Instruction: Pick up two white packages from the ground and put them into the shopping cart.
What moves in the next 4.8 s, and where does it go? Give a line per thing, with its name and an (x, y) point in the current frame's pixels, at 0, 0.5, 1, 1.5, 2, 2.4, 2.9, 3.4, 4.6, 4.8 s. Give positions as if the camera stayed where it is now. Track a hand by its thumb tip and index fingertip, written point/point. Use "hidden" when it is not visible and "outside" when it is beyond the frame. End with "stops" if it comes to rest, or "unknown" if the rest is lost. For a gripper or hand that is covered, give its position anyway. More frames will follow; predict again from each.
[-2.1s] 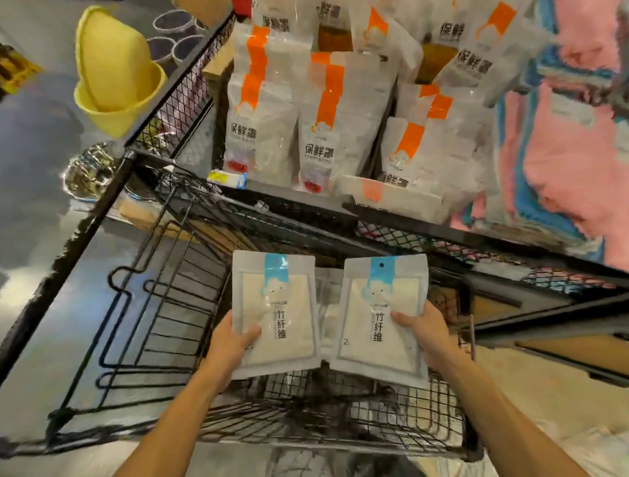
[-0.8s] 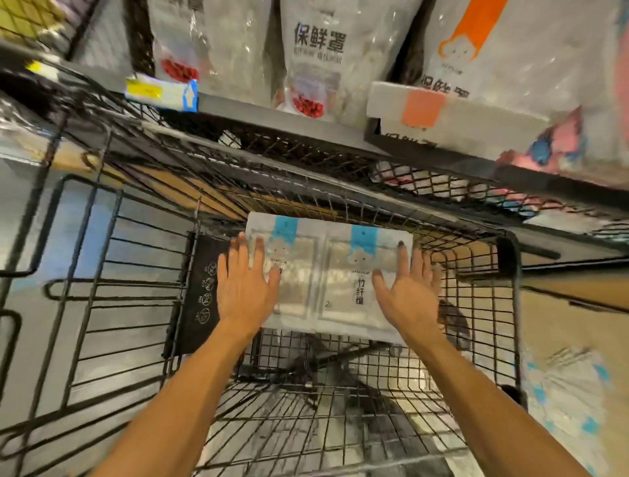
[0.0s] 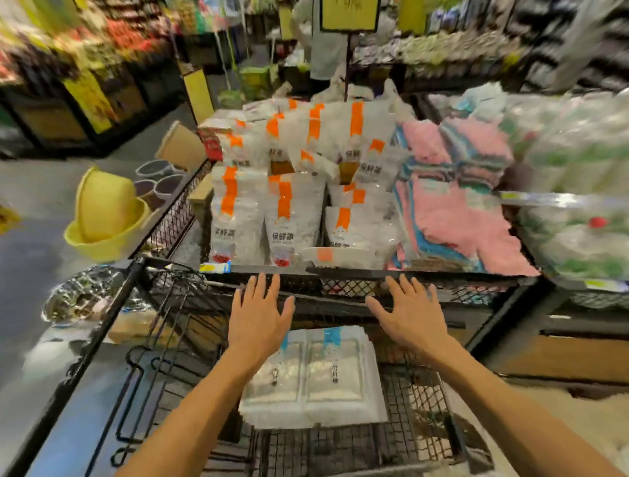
left hand: (290, 294)/(274, 269) (427, 369)/(419, 324) outside outside outside outside outside outside outside outside
right hand: (369, 295)/(388, 273) (578, 450)/outside outside unknown

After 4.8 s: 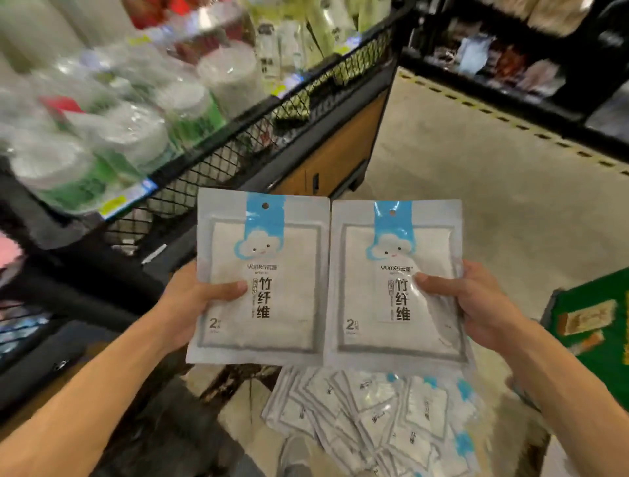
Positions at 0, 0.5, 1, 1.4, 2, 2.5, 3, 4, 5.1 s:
white cloth package with blue tab: (260, 280) hidden hidden hidden hidden outside outside outside outside
white cloth package with blue tab: (398, 287) (184, 371) hidden hidden hidden outside outside outside outside
right hand: (417, 286)/(411, 269) (231, 344)/(215, 235) unknown

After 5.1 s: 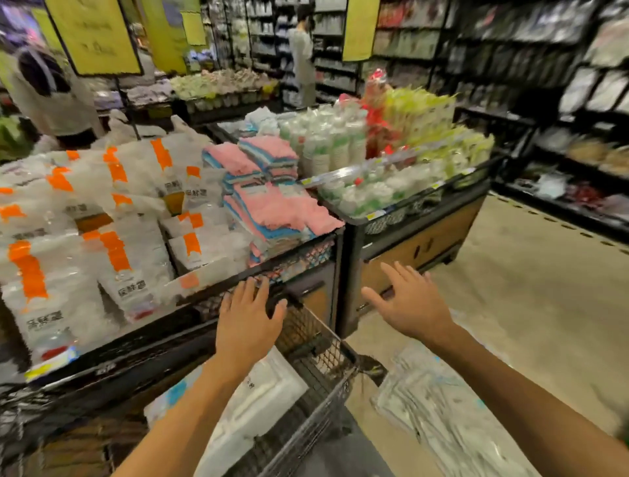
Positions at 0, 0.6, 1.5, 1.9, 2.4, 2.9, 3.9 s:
white cloth package with blue tab: hidden (465, 402) (465, 402) (465, 402) (465, 402) (464, 398) (480, 273)
white cloth package with blue tab: hidden (517, 435) (517, 435) (517, 435) (517, 435) (522, 429) (562, 295)
left hand: (282, 296)/(264, 273) (488, 292)/(468, 265) (529, 322)/(521, 305) (491, 360)/(486, 346) (467, 393)/(457, 377) (466, 388)/(457, 382) (475, 265)/(470, 258)
right hand: (364, 286)/(381, 260) (613, 320)/outside outside (573, 408)/(602, 420) (521, 432)/(548, 450) (532, 436)/(542, 440) (578, 294)/(580, 293)

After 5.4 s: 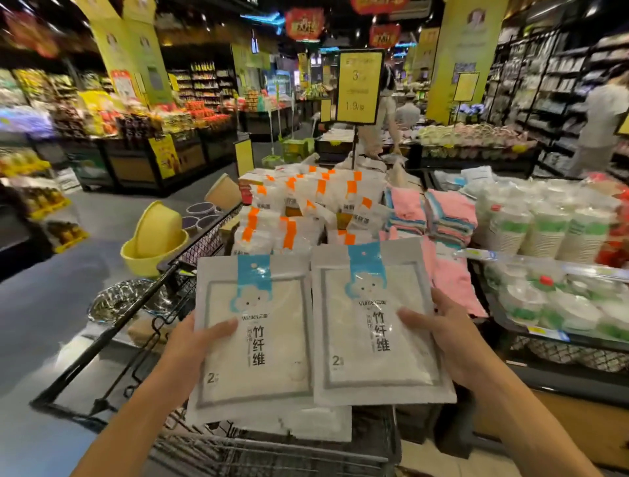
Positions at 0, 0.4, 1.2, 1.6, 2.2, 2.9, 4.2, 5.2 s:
white cloth package with blue tab: (254, 339) (186, 332) (236, 347) (250, 361) (259, 377) (256, 350) hidden hidden
white cloth package with blue tab: (378, 325) (295, 326) (310, 341) (303, 359) (308, 377) (295, 356) hidden hidden
left hand: (239, 325)/(232, 314) (172, 326)/(173, 313) (226, 345)/(224, 337) (242, 357)/(241, 352) (243, 376)/(242, 361) (254, 332)/(249, 322) (436, 452)/(453, 414) outside
right hand: (399, 314)/(403, 291) (314, 318)/(323, 300) (322, 336)/(331, 329) (313, 359)/(320, 353) (314, 375)/(331, 377) (311, 335)/(328, 325) outside unknown

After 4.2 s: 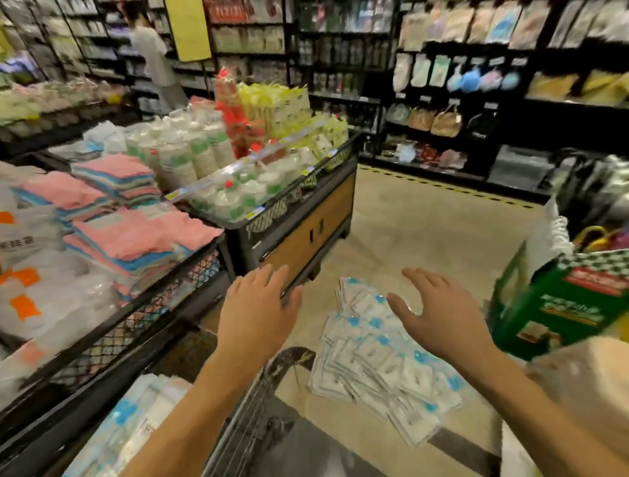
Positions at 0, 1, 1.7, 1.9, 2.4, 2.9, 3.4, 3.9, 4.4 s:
white cloth package with blue tab: (371, 352) (371, 352) (371, 352) (371, 352) (371, 352) (375, 349) (374, 306) (340, 228) (274, 179)
white cloth package with blue tab: (417, 379) (417, 379) (417, 379) (417, 379) (417, 379) (422, 374) (421, 322) (395, 226) (339, 173)
left hand: (299, 287)/(284, 267) (420, 254)/(409, 251) (391, 319)/(385, 315) (381, 335)/(376, 330) (373, 348)/(364, 339) (373, 344)/(370, 340) (368, 300)/(365, 298) (331, 224)/(327, 220) (271, 169)/(245, 177)
right hand: (387, 292)/(402, 267) (496, 273)/(514, 268) (435, 336)/(449, 333) (425, 356)/(440, 353) (418, 373)/(438, 381) (431, 376)/(435, 372) (432, 318)/(434, 314) (406, 219)/(406, 214) (350, 160)/(348, 151)

